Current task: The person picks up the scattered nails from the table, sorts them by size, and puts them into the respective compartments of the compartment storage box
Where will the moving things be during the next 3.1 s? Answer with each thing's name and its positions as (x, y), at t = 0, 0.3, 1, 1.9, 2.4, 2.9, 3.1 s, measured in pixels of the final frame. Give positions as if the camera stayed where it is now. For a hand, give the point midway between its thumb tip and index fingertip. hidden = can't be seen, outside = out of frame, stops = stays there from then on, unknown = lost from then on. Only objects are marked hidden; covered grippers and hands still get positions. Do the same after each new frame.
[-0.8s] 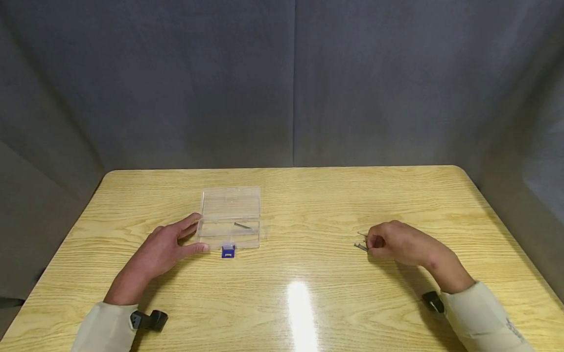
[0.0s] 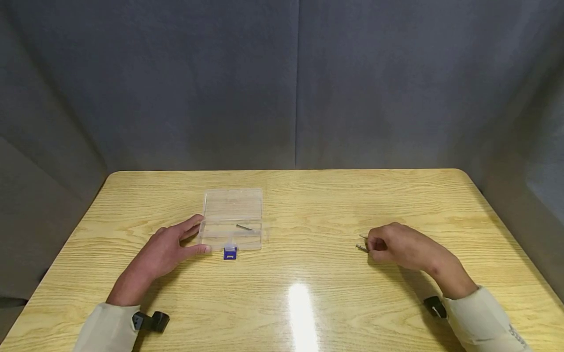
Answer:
long steel nail: (362, 249) (361, 248) hidden (316, 235) (290, 233) (270, 232) (264, 233)
right hand: (368, 250) (369, 249) (359, 244) (327, 236) (304, 233) (284, 231) (280, 232)

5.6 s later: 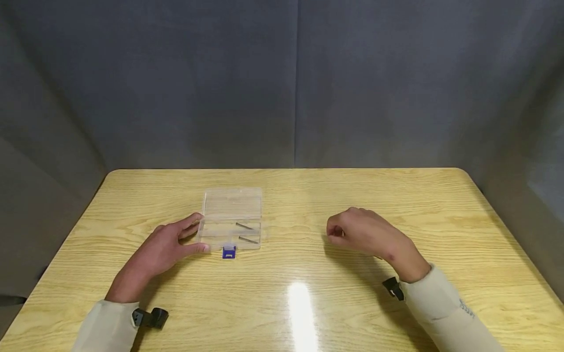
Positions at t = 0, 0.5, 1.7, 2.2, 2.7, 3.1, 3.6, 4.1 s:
long steel nail: hidden hidden (360, 247) (359, 249) (360, 251) (358, 249) (348, 247) (327, 243)

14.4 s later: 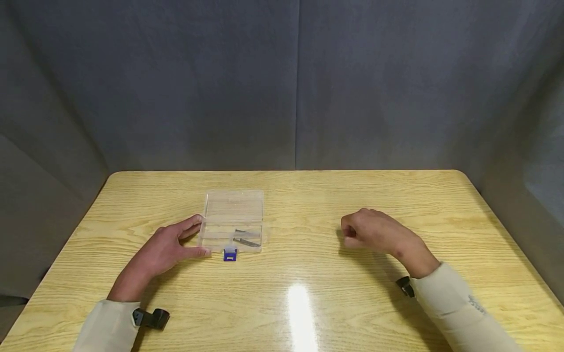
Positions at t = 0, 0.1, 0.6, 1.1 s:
right hand: (348, 235) (346, 236) (331, 234) (317, 234)

